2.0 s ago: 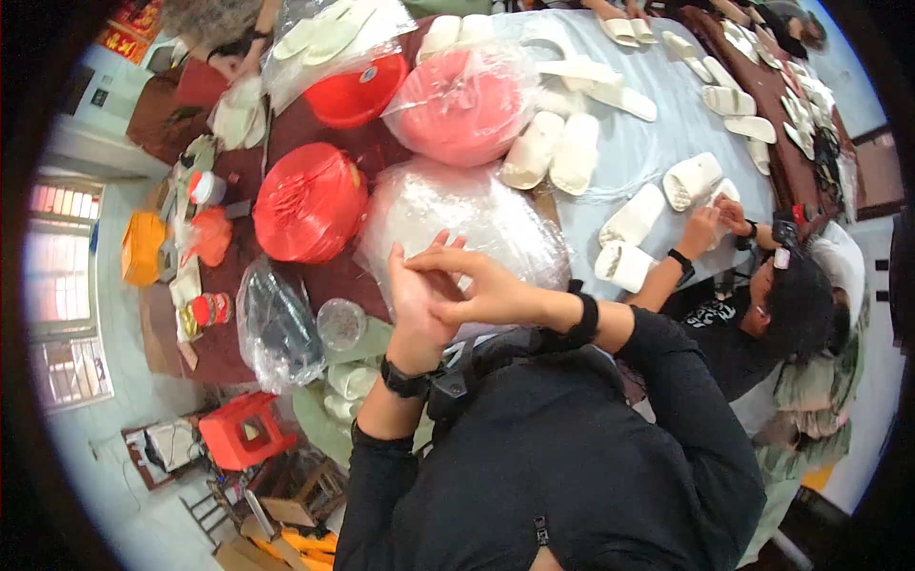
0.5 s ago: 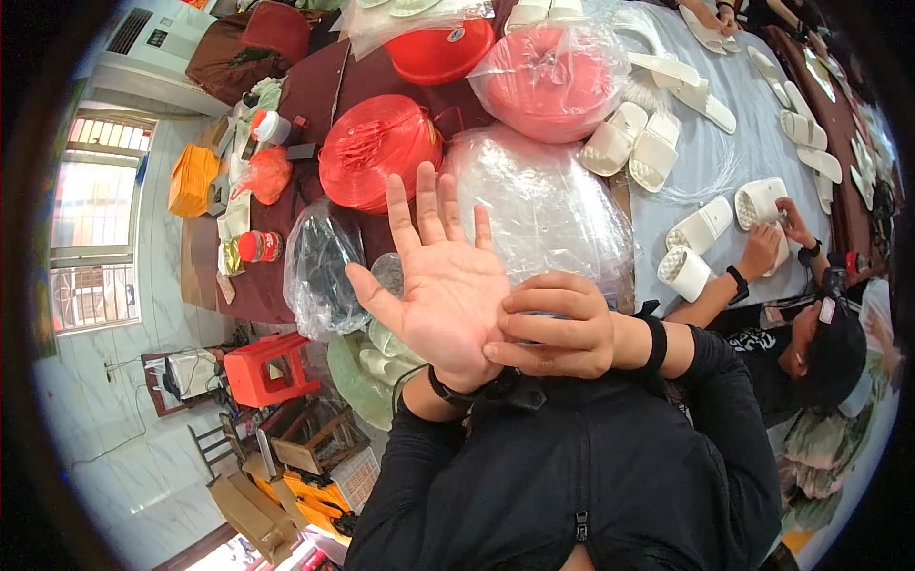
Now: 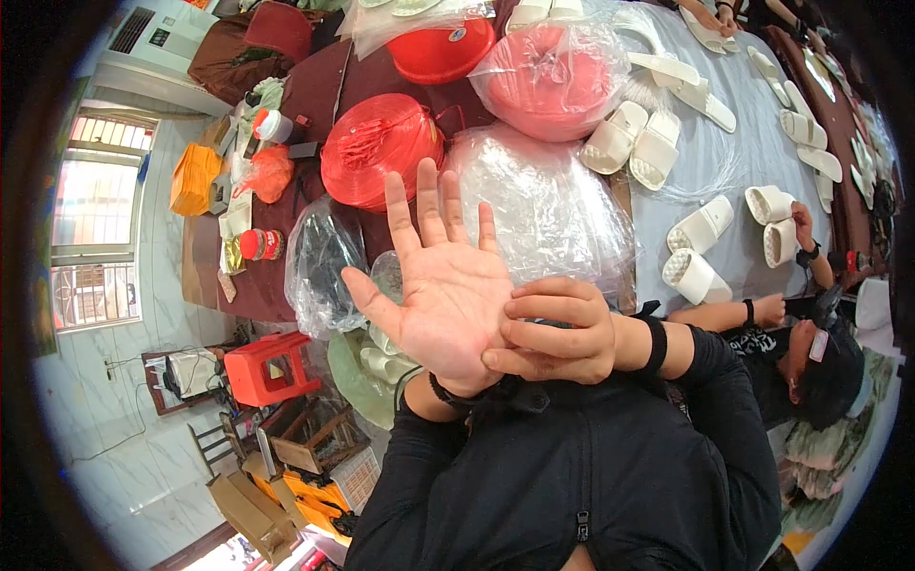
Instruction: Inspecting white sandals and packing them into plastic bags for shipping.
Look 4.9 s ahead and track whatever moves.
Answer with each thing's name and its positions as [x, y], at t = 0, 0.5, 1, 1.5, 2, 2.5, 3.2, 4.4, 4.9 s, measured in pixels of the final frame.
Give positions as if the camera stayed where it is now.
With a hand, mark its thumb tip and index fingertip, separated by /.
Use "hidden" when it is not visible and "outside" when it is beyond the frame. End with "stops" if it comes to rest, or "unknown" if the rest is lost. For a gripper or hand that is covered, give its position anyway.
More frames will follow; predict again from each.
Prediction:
white slide sandal: [613, 137] [613, 137] [613, 137] [613, 137] [613, 137] [613, 137] [613, 137] [617, 133] [583, 169]
white slide sandal: [655, 148] [655, 148] [655, 148] [655, 148] [655, 148] [655, 148] [655, 148] [653, 137] [595, 195]
right hand: [512, 354]/[495, 352] [509, 358]/[492, 356] [508, 357]/[490, 356] [507, 360]/[490, 362] [515, 364]/[496, 352] [512, 364]/[494, 368] [506, 356]/[479, 338] [646, 132]/[650, 133] [614, 168]/[604, 174]

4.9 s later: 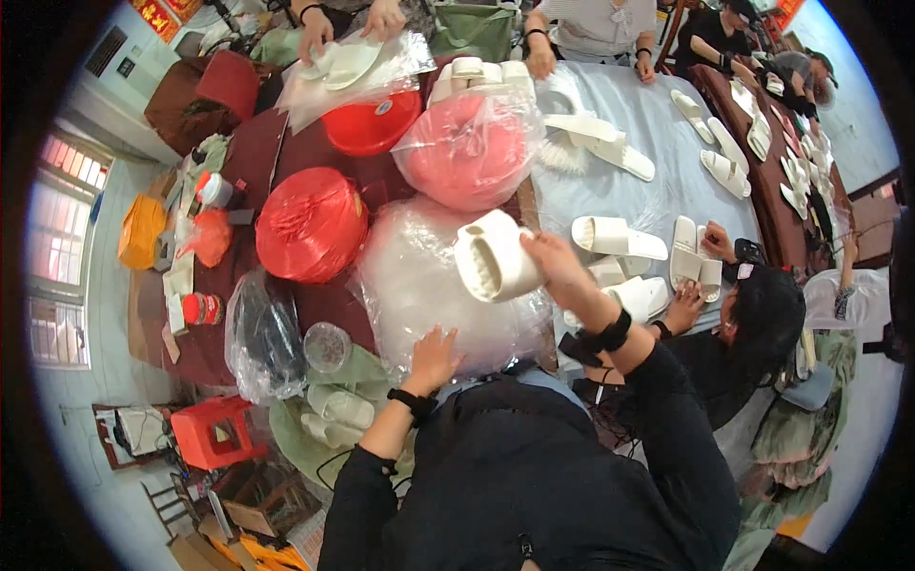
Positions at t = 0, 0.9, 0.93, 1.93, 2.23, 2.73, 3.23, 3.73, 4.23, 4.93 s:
white slide sandal: [489, 243] [458, 278] [456, 280] [441, 321] [439, 323] [436, 317] [463, 352] [473, 392] [512, 378] [451, 305]
white slide sandal: [500, 267] [480, 317] [478, 317] [478, 277] [476, 292] [475, 283] [475, 373] [465, 398] [536, 334] [488, 278]
clear plastic bag: [436, 293] [436, 293] [436, 293] [436, 293] [436, 293] [436, 293] [447, 286] [452, 293] [462, 304] [479, 304]
left hand: [463, 355]/[454, 328] [443, 307]/[439, 296] [439, 308]/[436, 296] [443, 336]/[429, 302] [436, 334]/[426, 300] [435, 362]/[434, 350] [426, 359]/[431, 343] [430, 329]/[439, 313] [456, 331]/[460, 308] [485, 338]/[491, 312]
right hand: [522, 236]/[514, 242] [485, 289]/[481, 290] [486, 287]/[482, 289] [493, 276]/[490, 268] [486, 299]/[477, 303] [469, 326]/[463, 308] [485, 359]/[475, 353] [473, 381]/[464, 370] [490, 348]/[498, 336] [452, 307]/[455, 290]

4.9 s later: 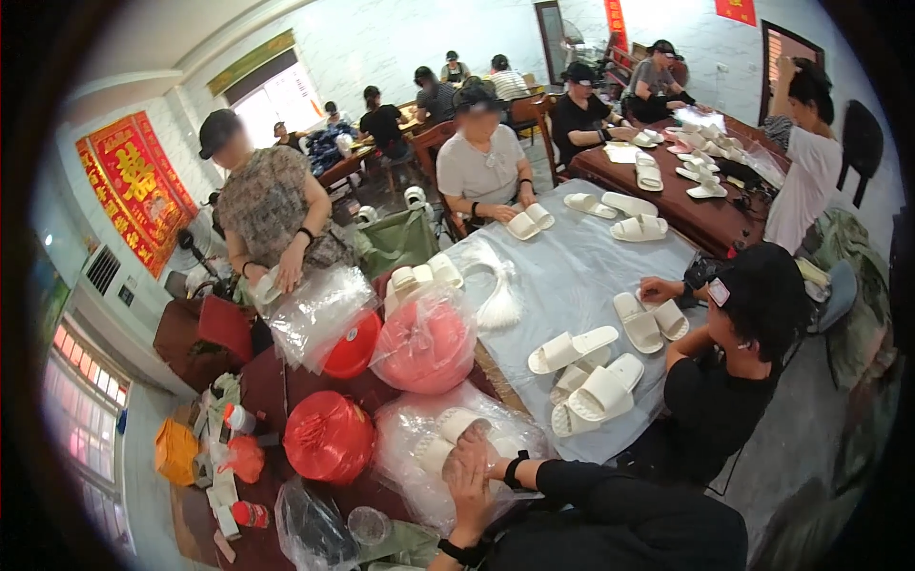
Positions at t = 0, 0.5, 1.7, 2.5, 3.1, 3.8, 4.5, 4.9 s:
white slide sandal: [440, 457] [459, 473] [457, 559] outside stops
white slide sandal: [469, 431] [465, 448] [429, 550] [431, 560] [431, 560] hidden hidden hidden
clear plastic bag: [450, 445] [451, 455] [446, 561] [413, 567] stops
left hand: [481, 473]/[477, 453] [434, 442]/[441, 436] outside outside [489, 530]/[478, 511] [430, 463]/[421, 460] [430, 438]/[424, 415] [458, 427]/[449, 408]
right hand: [460, 466]/[457, 453] [482, 496]/[472, 446] [445, 523]/[425, 526] [585, 468]/[580, 451] [557, 472]/[558, 470] [468, 449]/[453, 428] [448, 439]/[439, 417] [457, 375]/[442, 365]

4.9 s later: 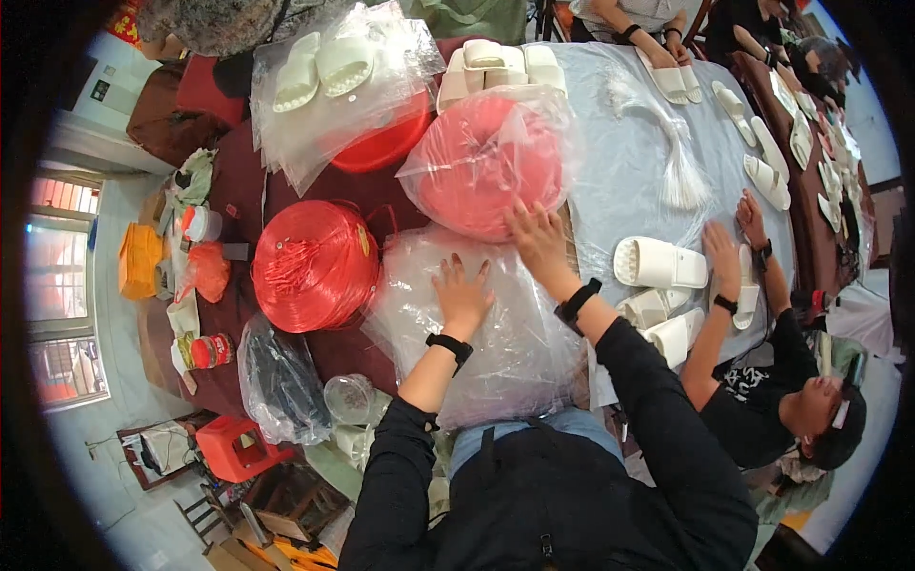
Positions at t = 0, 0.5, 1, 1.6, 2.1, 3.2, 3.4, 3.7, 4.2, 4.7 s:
left hand: [489, 292]/[486, 263] [496, 286]/[494, 254] [480, 273]/[471, 263] [444, 298]/[486, 297] [441, 341]/[486, 336] [466, 413]/[511, 401] [486, 408]/[532, 398] [504, 414]/[551, 397] [470, 484]/[532, 439] [404, 537]/[450, 482]
right hand: [523, 236]/[510, 217] [524, 212]/[521, 208] [514, 244]/[510, 229] [487, 405]/[491, 390] [491, 461]/[488, 457] [519, 520]/[519, 518] [534, 517]/[538, 514] [552, 521]/[557, 513] [543, 540]/[564, 527] [507, 563]/outside

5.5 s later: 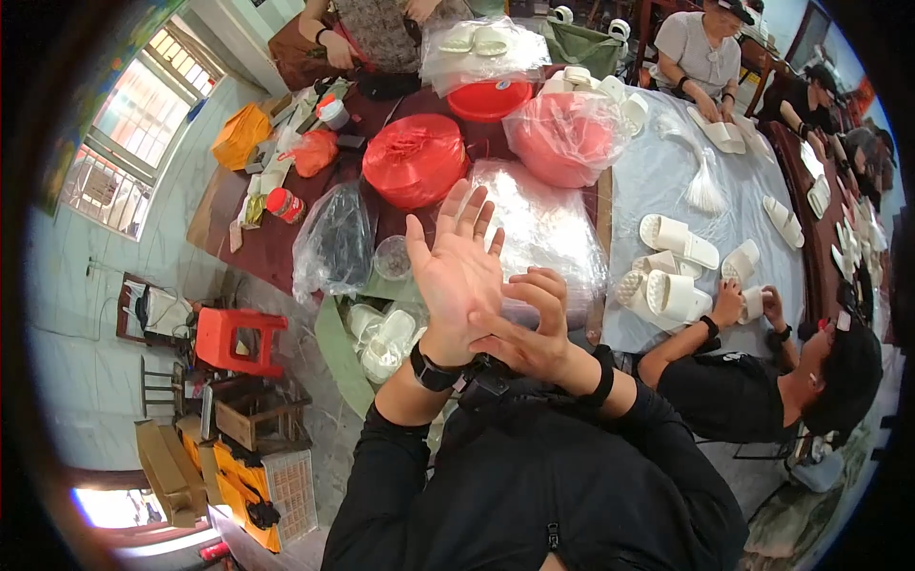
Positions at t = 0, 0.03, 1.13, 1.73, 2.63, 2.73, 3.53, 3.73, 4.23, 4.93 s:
pair of white slide sandals: [668, 295] [668, 295] [668, 295] [668, 295] [668, 295] [668, 295] [668, 295] [668, 295] [668, 295] [646, 293]
left hand: [407, 217]/[467, 184] [406, 217]/[465, 184] [441, 226]/[491, 204] [444, 228]/[495, 208] [450, 229]/[500, 216] [455, 230]/[502, 216] [438, 248]/[471, 237] [463, 247]/[499, 244] [506, 234]/[549, 241] [512, 305]/[511, 281]
right hand: [477, 347]/[479, 319] [477, 346]/[479, 320] [486, 339]/[493, 308] [487, 345]/[491, 308] [478, 344]/[478, 313] [475, 345]/[472, 315] [475, 339]/[479, 315] [484, 346]/[485, 319] [511, 345]/[527, 306] [660, 273]/[678, 272]

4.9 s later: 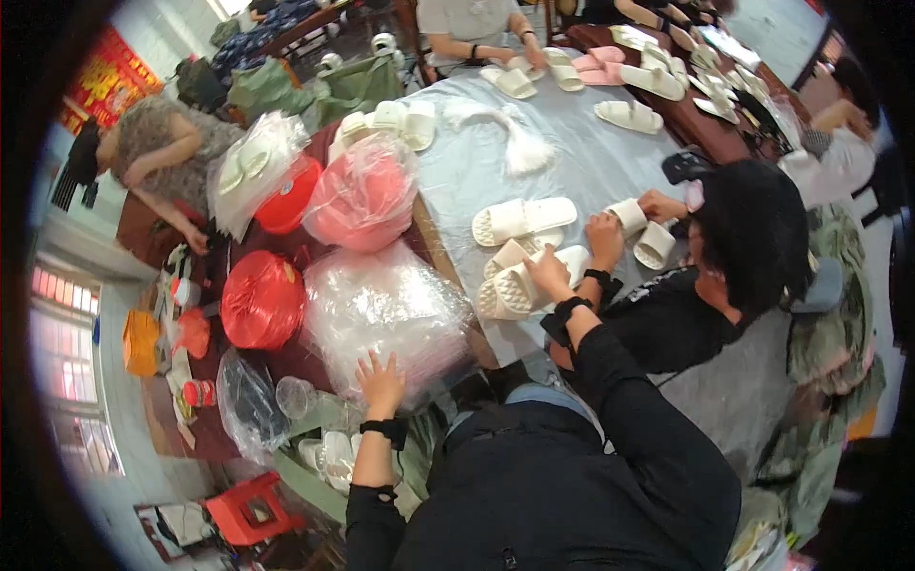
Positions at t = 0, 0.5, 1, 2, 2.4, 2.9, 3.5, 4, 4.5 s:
pair of white slide sandals: [526, 283] [513, 282] [473, 267] [459, 372] [444, 375] [425, 361] [433, 335] [430, 327] [419, 323]
clear plastic bag: [386, 317] [386, 317] [386, 317] [376, 313] [373, 311] [377, 317] [364, 308] stops
left hand: [406, 374]/[393, 353] [415, 378]/[402, 358] [401, 372]/[396, 354] [379, 349]/[384, 338] [381, 343]/[386, 330] [392, 352]/[394, 334] [391, 351]/[384, 327] [390, 354]/[372, 333] [392, 356]/[373, 331]
right hand: [525, 258]/[546, 242] [511, 233]/[521, 223] [483, 243]/[480, 248] [462, 339]/[458, 353] [446, 350]/[443, 359] [431, 331]/[416, 332] [441, 310]/[429, 311] [442, 297]/[430, 296] [429, 294]/[414, 292]

